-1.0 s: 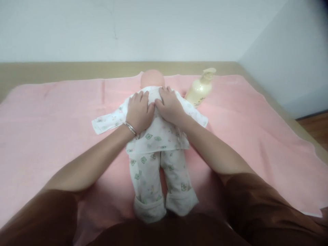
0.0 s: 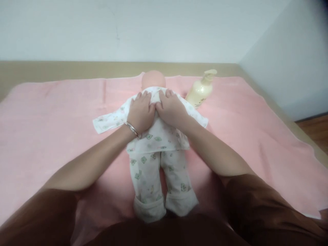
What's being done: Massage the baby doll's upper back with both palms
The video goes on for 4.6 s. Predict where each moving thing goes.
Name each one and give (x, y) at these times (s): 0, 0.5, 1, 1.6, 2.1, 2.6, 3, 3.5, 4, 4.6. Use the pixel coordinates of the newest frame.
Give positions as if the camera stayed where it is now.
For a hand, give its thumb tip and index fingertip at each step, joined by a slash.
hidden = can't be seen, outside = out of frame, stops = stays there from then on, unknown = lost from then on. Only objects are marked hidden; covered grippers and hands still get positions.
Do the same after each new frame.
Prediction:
left hand: (152, 103)/(152, 95) (153, 104)/(150, 93) (152, 104)/(149, 94) (152, 103)/(149, 92) (154, 104)/(154, 98) (151, 103)/(148, 95) (152, 103)/(149, 94) (153, 103)/(154, 93) (150, 100)/(149, 94) (149, 102)/(152, 104)
right hand: (159, 103)/(160, 94) (160, 101)/(162, 101) (160, 102)/(159, 96) (158, 104)/(158, 103) (160, 98)/(159, 95) (157, 104)/(160, 96) (158, 104)/(158, 96) (158, 103)/(159, 94) (156, 102)/(155, 91) (154, 107)/(154, 97)

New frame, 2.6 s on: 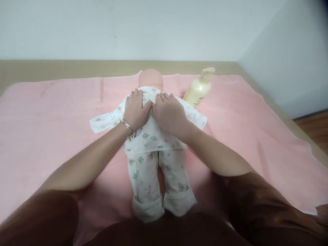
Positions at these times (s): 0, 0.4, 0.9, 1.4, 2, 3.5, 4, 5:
left hand: (149, 102)/(145, 94) (150, 102)/(147, 93) (150, 103)/(151, 93) (147, 99)/(147, 93) (146, 101)/(150, 104) (146, 99)/(152, 96) (144, 102)/(148, 95) (142, 104)/(145, 98)
right hand: (155, 104)/(158, 95) (156, 104)/(156, 95) (155, 102)/(157, 93) (153, 101)/(153, 90) (152, 106)/(152, 96) (155, 104)/(146, 92) (154, 105)/(146, 93) (157, 100)/(149, 82)

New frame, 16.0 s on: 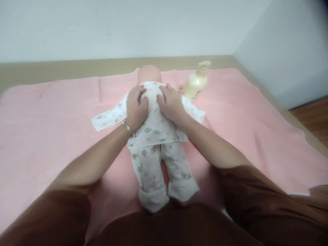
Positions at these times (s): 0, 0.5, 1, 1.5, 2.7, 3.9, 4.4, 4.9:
left hand: (144, 100)/(147, 92) (139, 98)/(144, 92) (140, 99)/(144, 92) (141, 99)/(145, 92) (140, 99)/(145, 92) (139, 99)/(145, 94) (139, 99)/(145, 92) (151, 104)/(153, 95)
right hand: (159, 95)/(159, 88) (147, 110)/(141, 98) (148, 106)/(148, 92) (151, 96)/(154, 83) (147, 107)/(144, 95) (148, 108)/(142, 97) (147, 103)/(142, 92) (156, 93)/(148, 90)

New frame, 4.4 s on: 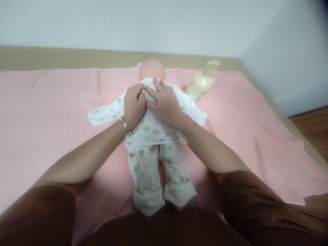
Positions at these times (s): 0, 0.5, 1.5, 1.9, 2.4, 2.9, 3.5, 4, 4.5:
left hand: (140, 95)/(147, 88) (152, 102)/(155, 92) (157, 103)/(152, 91) (150, 95)/(147, 89) (162, 109)/(158, 93) (150, 94)/(146, 85) (155, 104)/(153, 89) (151, 95)/(153, 87) (152, 103)/(148, 86)
right hand: (148, 100)/(143, 88) (158, 90)/(150, 86) (158, 90)/(158, 86) (155, 99)/(157, 88) (159, 90)/(159, 88) (154, 102)/(153, 91) (158, 91)/(159, 83) (156, 98)/(152, 85) (158, 94)/(157, 84)

